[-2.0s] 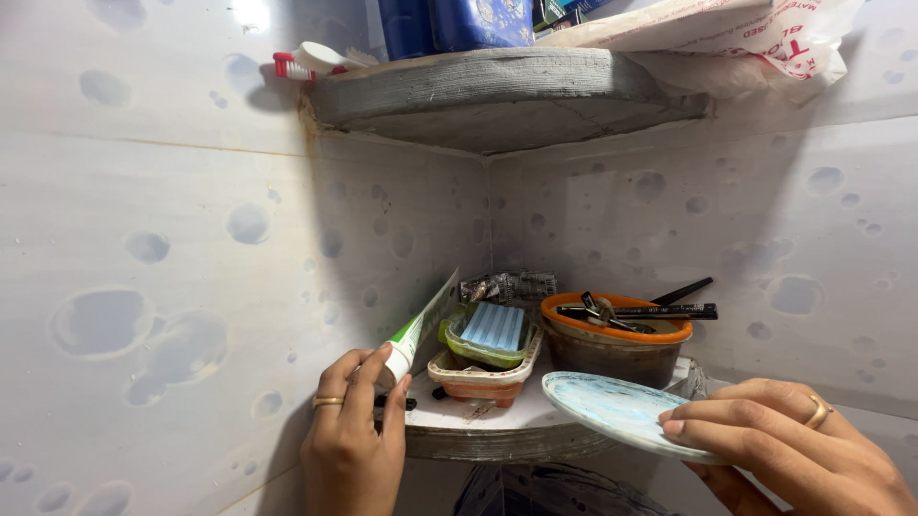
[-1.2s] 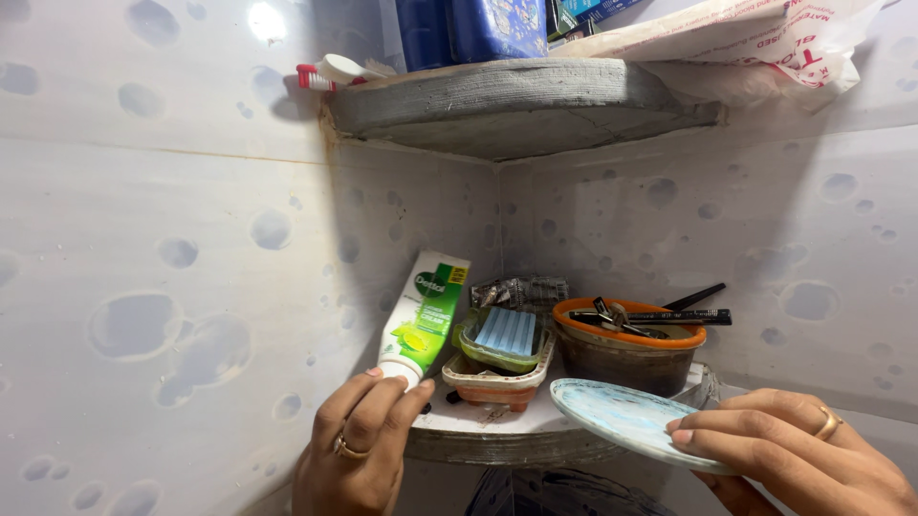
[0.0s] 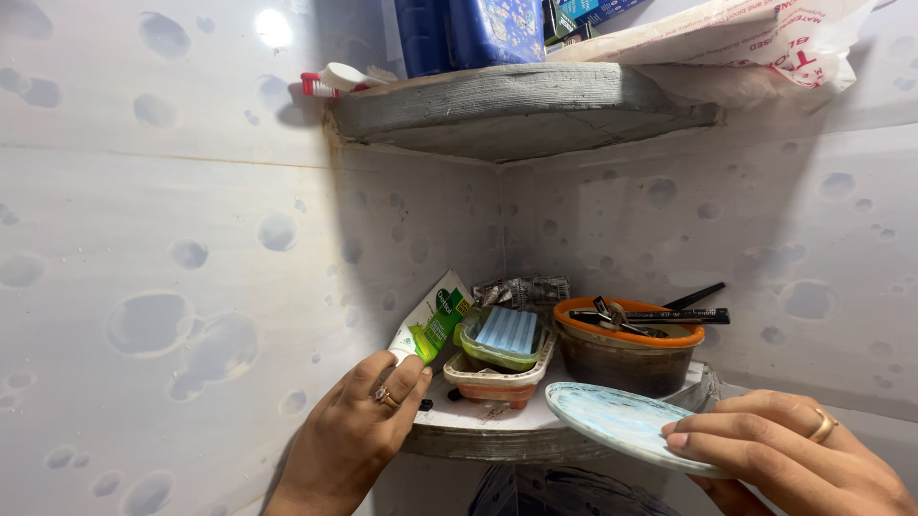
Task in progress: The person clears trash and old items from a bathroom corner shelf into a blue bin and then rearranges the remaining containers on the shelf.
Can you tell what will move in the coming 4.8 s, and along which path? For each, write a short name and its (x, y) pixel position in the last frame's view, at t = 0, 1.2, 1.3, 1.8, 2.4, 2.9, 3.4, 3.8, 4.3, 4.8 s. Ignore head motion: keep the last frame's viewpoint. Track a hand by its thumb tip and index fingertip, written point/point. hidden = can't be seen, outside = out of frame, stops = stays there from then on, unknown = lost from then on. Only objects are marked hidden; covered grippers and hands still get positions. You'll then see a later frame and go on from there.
green and white Dettol tube: (429, 324) (426, 379) stops
round light blue lid: (640, 427) (649, 436) (651, 437) (652, 435) (650, 434) (649, 436) (660, 434) (669, 429) (672, 430) (682, 429)
stacked soap dishes with blue soap: (501, 358) (501, 358) (501, 358) (501, 358) (501, 358) (501, 358) (503, 363) (507, 362) (494, 322) (503, 358)
black cosmetic pencil: (423, 406) (423, 406) (423, 406) (406, 407) (420, 405) (435, 407) (443, 405) (450, 404) (460, 401) (460, 401)
left hand: (392, 407)/(420, 378) (398, 431)/(422, 410) (412, 438)/(421, 413) (416, 419)/(418, 394) (421, 408)/(420, 391) (453, 404)/(437, 389) (487, 405)/(483, 364) (483, 405)/(497, 372) (477, 364)/(483, 334) (487, 393)/(494, 361)
right hand: (697, 464)/(677, 437) (702, 470)/(686, 448) (703, 471)/(686, 447) (702, 473)/(686, 444) (699, 476)/(683, 442) (699, 476)/(685, 448) (708, 474)/(695, 449) (718, 472)/(705, 445) (722, 472)/(709, 442) (729, 473)/(717, 442)

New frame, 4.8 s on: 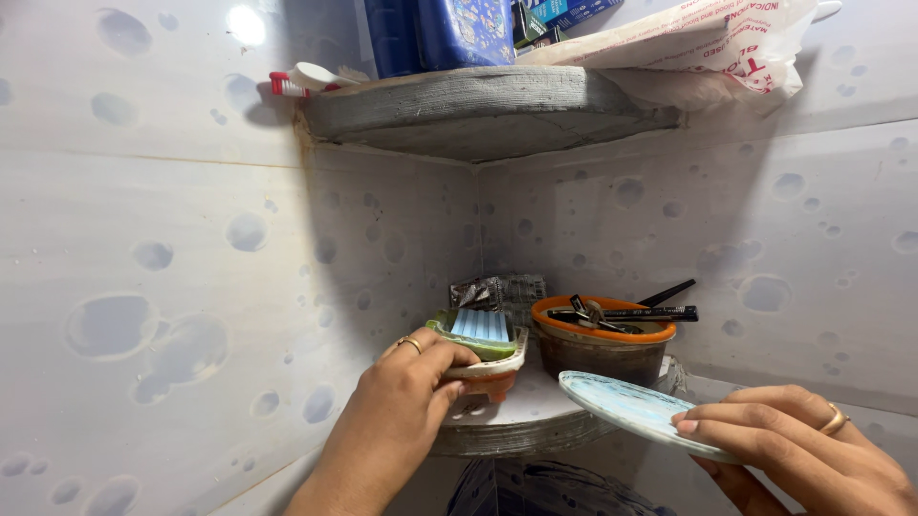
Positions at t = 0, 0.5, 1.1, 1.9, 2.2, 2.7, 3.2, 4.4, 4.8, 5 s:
round light blue lid: (653, 416) (644, 416) (749, 406) (784, 417) (808, 421) (816, 428) (835, 456) outside hidden hidden
brown tub with orange rim holding grooming tools: (602, 344) (602, 344) (621, 344) (642, 294) (639, 355) (634, 354) (646, 351) hidden hidden hidden
left hand: (465, 386)/(472, 355) (454, 393)/(465, 360) (607, 387)/(598, 325) (632, 320)/(619, 289) (627, 368)/(619, 337) (627, 384)/(611, 345) (638, 376)/(615, 338) outside unknown
right hand: (696, 456)/(685, 428) (687, 451)/(674, 430) (806, 455)/(791, 421) (836, 467)/(815, 437) (858, 467)/(845, 435) (874, 479)/(851, 449) outside/(882, 500) unknown

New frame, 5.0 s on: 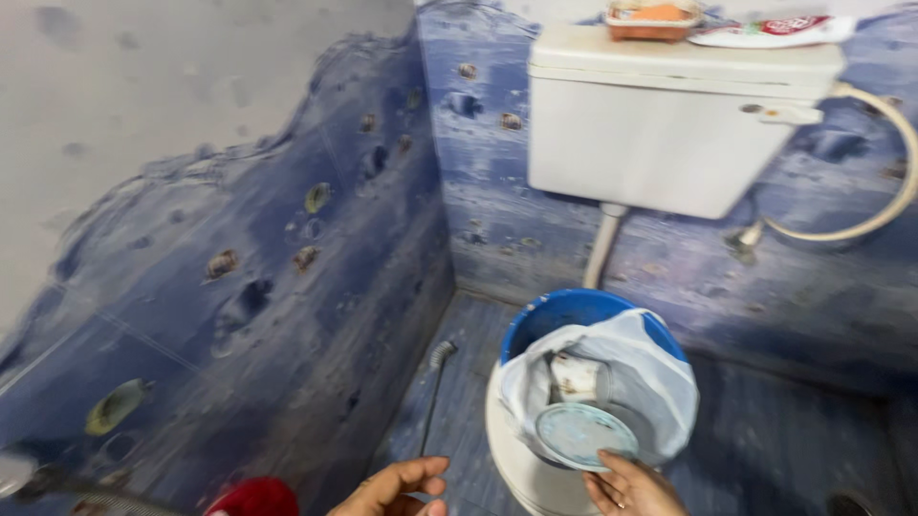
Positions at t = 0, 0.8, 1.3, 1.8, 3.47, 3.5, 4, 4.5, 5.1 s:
round light blue lid: (585, 436) (605, 417) (605, 417) (605, 417) hidden hidden hidden hidden hidden
left hand: (433, 502)/(432, 463) (420, 512)/(431, 487) outside/(417, 484) outside/(416, 497) unknown
right hand: (605, 457)/(602, 453) (595, 434)/(582, 435) (632, 391)/(621, 388) (665, 379)/(666, 363) unknown

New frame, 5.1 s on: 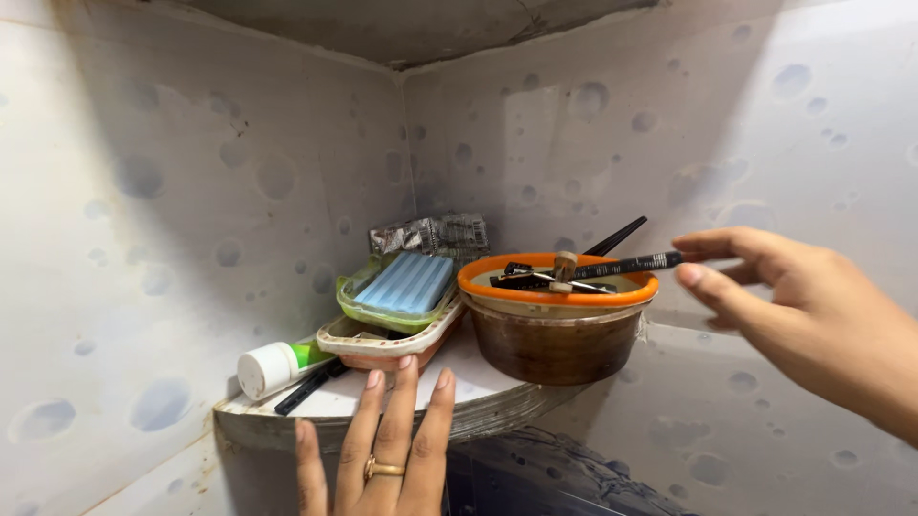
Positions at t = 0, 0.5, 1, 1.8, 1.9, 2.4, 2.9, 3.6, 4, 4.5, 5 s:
brown tub with orange rim holding grooming tools: (556, 321) (565, 323) (566, 315) (756, 272) (763, 276) (754, 263) (610, 310) (577, 310) stops
clear plastic razor cartridge tray: hidden hidden hidden hidden hidden (587, 364) (552, 460) (623, 436) (689, 475) (782, 501) outside
left hand: (456, 443)/(440, 379) (547, 448)/(508, 349) (538, 452)/(513, 368) (652, 339)/(558, 276) (655, 344)/(555, 292) (565, 389)/(577, 350) (541, 510)/(552, 466) (614, 470)/(586, 406) outside/(607, 395) outside/(702, 471) outside/(809, 511)
right hand: (682, 277)/(684, 249) (615, 340)/(620, 278) (628, 320)/(620, 294) (839, 277)/(823, 239) (845, 283)/(833, 247) (835, 263)/(813, 229) (653, 308)/(652, 282) (761, 431)/(709, 401) (802, 458)/(764, 426) outside/(881, 487) outside

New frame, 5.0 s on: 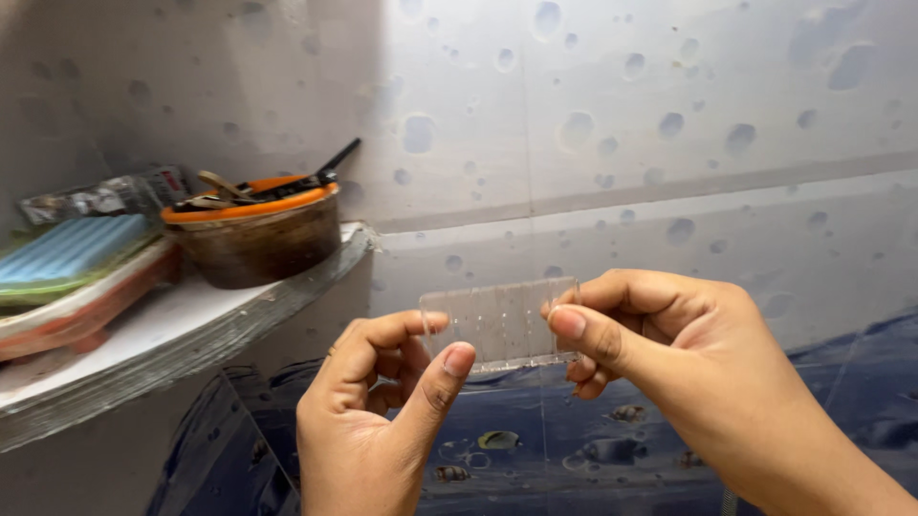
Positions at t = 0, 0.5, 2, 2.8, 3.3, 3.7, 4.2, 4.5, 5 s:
clear plastic razor cartridge tray: (499, 327) (592, 346) outside outside outside outside hidden hidden hidden
left hand: (462, 352)/(437, 325) (559, 377)/(514, 302) outside outside outside outside outside outside outside
right hand: (568, 321)/(563, 323) (665, 362)/(651, 302) outside outside outside outside outside outside outside

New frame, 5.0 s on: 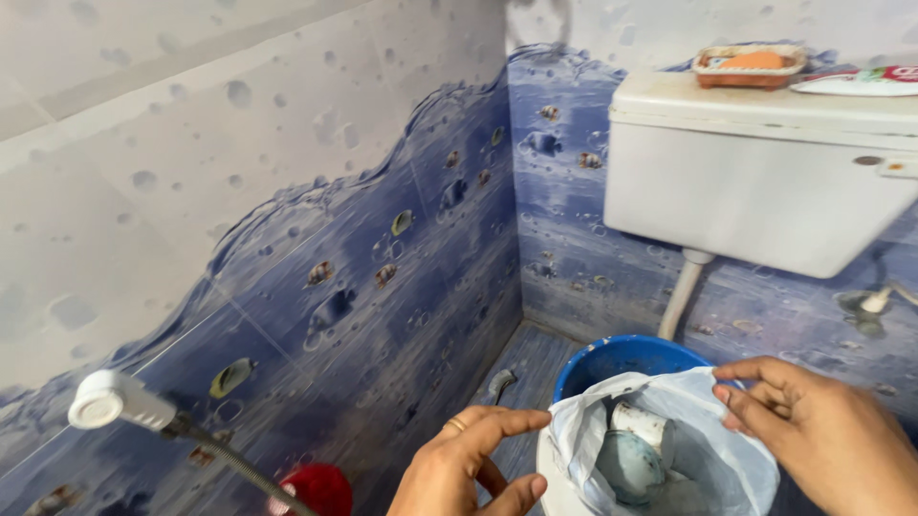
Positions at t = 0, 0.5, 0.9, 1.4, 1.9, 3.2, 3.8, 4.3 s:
left hand: (535, 483)/(540, 434) (567, 487)/(581, 436) (610, 441)/(607, 423) (623, 446)/(613, 400) (593, 494)/(597, 450) (592, 493)/(596, 455) (592, 489)/(598, 454) (590, 447)/(581, 452)
right hand: (729, 396)/(734, 383) (751, 394)/(743, 378) (789, 395)/(789, 408) (779, 407)/(776, 402) (675, 443)/(669, 435) (747, 492)/(751, 478) (740, 471)/(742, 450) (753, 419)/(756, 447)

